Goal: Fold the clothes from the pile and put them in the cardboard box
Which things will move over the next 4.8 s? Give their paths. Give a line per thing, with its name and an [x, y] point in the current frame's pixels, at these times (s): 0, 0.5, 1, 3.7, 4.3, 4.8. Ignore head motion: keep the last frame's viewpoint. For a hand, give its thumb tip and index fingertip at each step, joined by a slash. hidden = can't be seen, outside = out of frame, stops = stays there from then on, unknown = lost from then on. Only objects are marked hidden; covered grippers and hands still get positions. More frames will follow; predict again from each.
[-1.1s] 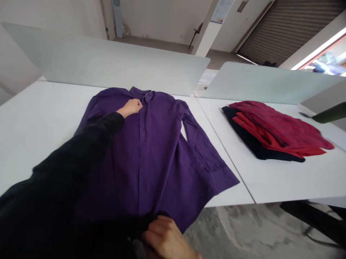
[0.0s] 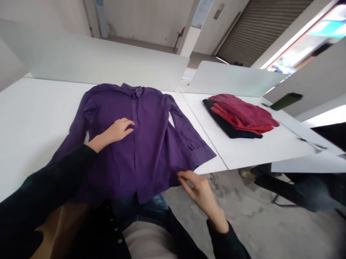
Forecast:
left hand: [133, 129]/[134, 126] [137, 129]/[138, 122] [142, 134]/[144, 127] [150, 93]/[150, 91] [140, 201]/[140, 197] [155, 193]/[152, 196]
right hand: [181, 179]/[176, 177] [198, 165]/[193, 165] [209, 153]/[202, 148] unknown

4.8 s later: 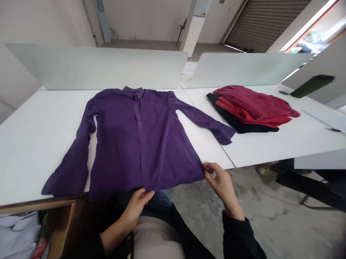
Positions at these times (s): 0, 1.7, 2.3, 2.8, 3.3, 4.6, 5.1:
purple long-sleeved shirt: [142, 137] [137, 136] [136, 135] [134, 141] [135, 132] [132, 138] [131, 141]
left hand: [156, 192]/[154, 194] [134, 112]/[131, 107] [138, 101]/[134, 99] [132, 95]/[132, 93] [135, 95]/[137, 90] [165, 101]/[163, 97] [184, 144]/[187, 135]

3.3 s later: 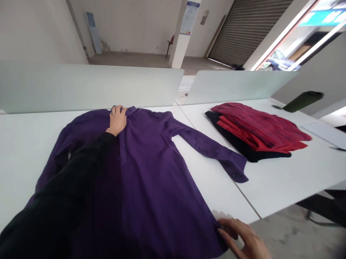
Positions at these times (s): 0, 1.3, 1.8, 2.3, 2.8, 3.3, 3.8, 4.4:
purple long-sleeved shirt: [125, 168] [123, 169] [122, 169] [128, 180] [127, 171] [125, 170] [124, 170] [135, 167]
left hand: [126, 116]/[127, 110] [161, 123]/[158, 116] [190, 185]/[191, 168] [167, 149]/[168, 139] [84, 127]/[96, 128] [79, 125]/[76, 120] [83, 126]/[81, 122] [161, 114]/[158, 117]
right hand: [224, 224]/[222, 220] [264, 126]/[271, 120] [275, 112]/[290, 107] [213, 56]/[206, 54] [149, 104]/[149, 101] [156, 136]/[153, 136] [173, 132]/[171, 133] [171, 138]/[169, 136]

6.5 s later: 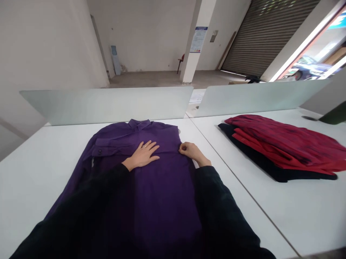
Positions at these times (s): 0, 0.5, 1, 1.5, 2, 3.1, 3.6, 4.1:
purple long-sleeved shirt: [139, 180] [140, 179] [142, 178] [143, 179] [143, 181] [138, 188] [137, 187] [147, 178]
left hand: [158, 157]/[159, 147] [106, 143]/[106, 140] [108, 137]/[109, 139] [89, 146]/[89, 143] [29, 247]/[26, 250] outside outside unknown

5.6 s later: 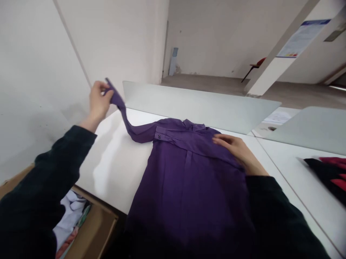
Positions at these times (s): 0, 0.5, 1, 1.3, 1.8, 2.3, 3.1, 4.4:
purple long-sleeved shirt: hidden [185, 173] [186, 172] [187, 173] [185, 172] [185, 174] [179, 169] [184, 171]
right hand: [215, 140]/[213, 138] [167, 127]/[167, 114] [195, 94]/[198, 92] [253, 138]/[248, 140] [236, 140]/[240, 133] [237, 151]/[236, 149] [162, 120]/[162, 122] [232, 143]/[230, 141]

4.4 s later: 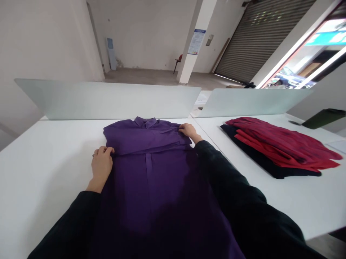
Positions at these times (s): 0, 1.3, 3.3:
purple long-sleeved shirt: [150, 176] [151, 186] [154, 191]
left hand: [108, 155]/[113, 152] [103, 188]/[105, 177] outside
right hand: [180, 130]/[178, 129] [230, 225]/[221, 218] outside

